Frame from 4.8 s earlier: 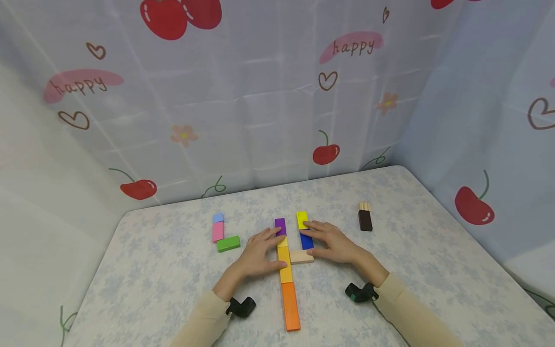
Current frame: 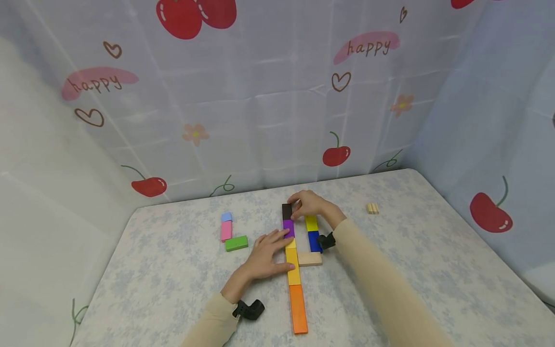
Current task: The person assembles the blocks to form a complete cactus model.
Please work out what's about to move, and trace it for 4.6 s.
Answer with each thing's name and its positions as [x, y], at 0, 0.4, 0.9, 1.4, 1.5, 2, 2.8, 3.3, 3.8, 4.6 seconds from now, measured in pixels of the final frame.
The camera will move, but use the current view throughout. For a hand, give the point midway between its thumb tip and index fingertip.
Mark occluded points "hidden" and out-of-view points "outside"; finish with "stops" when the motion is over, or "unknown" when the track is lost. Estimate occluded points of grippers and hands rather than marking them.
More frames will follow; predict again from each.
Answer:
small ridged wooden block: [373, 208] [373, 208] [373, 208] [373, 208] [372, 208] [362, 203] [291, 191] [287, 197] stops
right hand: [292, 210] [311, 201] [373, 202] [377, 206] [377, 207] [366, 202] [297, 190] [291, 196] stops

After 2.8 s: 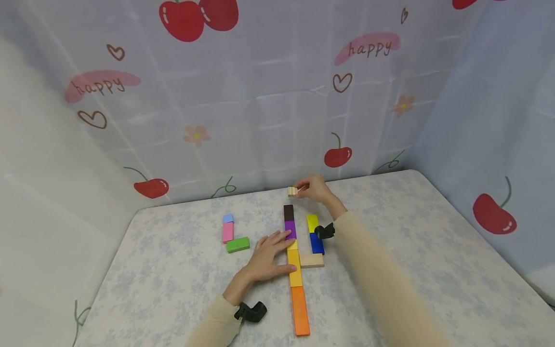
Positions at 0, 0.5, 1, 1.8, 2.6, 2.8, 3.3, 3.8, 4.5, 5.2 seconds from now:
small ridged wooden block: [292, 192] [288, 198] stops
right hand: [298, 191] [293, 197] [292, 200] [292, 200] [304, 198] [312, 207] [319, 233] [316, 245] stops

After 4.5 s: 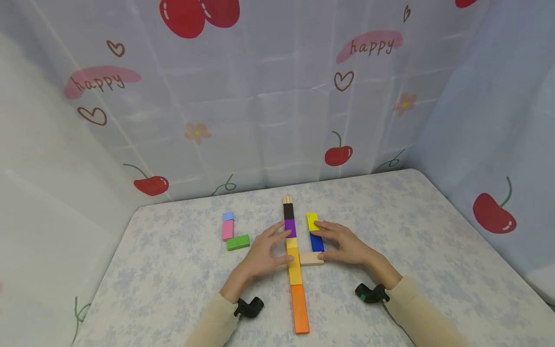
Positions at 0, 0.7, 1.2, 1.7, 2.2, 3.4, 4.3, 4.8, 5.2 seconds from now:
green block: [238, 242] [238, 242] [239, 242] [250, 237] [268, 237] [273, 241] stops
left hand: [294, 244] [232, 246] [234, 245] [244, 239] [262, 239] [269, 241] stops

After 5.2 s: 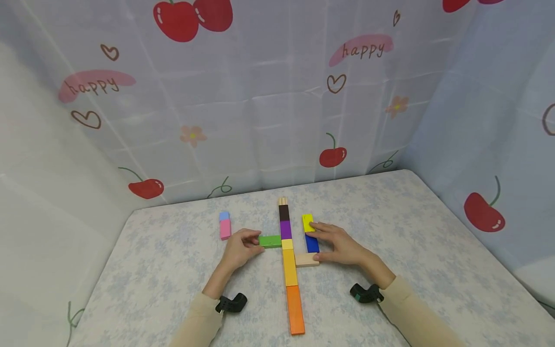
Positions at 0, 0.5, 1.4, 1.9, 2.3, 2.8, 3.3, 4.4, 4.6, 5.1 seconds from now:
pink block: [225, 229] [225, 229] [227, 228] [227, 230] [235, 226] [253, 223] [258, 225] stops
left hand: [263, 240] [228, 227] [226, 228] [227, 230] [234, 225] [253, 224] [257, 226] stops

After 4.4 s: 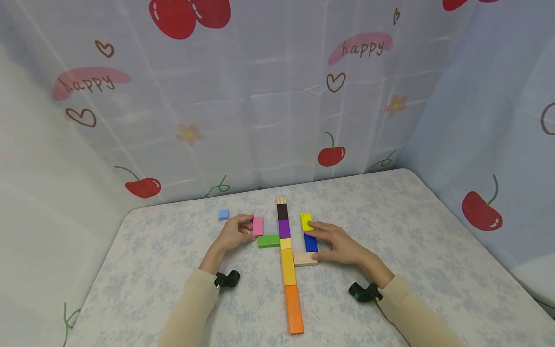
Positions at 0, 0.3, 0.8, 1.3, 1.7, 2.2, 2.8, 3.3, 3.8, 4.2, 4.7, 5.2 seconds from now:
small light blue block: [224, 214] [224, 214] [224, 214] [224, 214] [224, 214] [224, 214] [224, 214] [227, 211] [253, 207] [257, 210] stops
left hand: [257, 227] [257, 227] [258, 228] [258, 228] [251, 223] [219, 212] [223, 214] [226, 211] [253, 208] [258, 210] stops

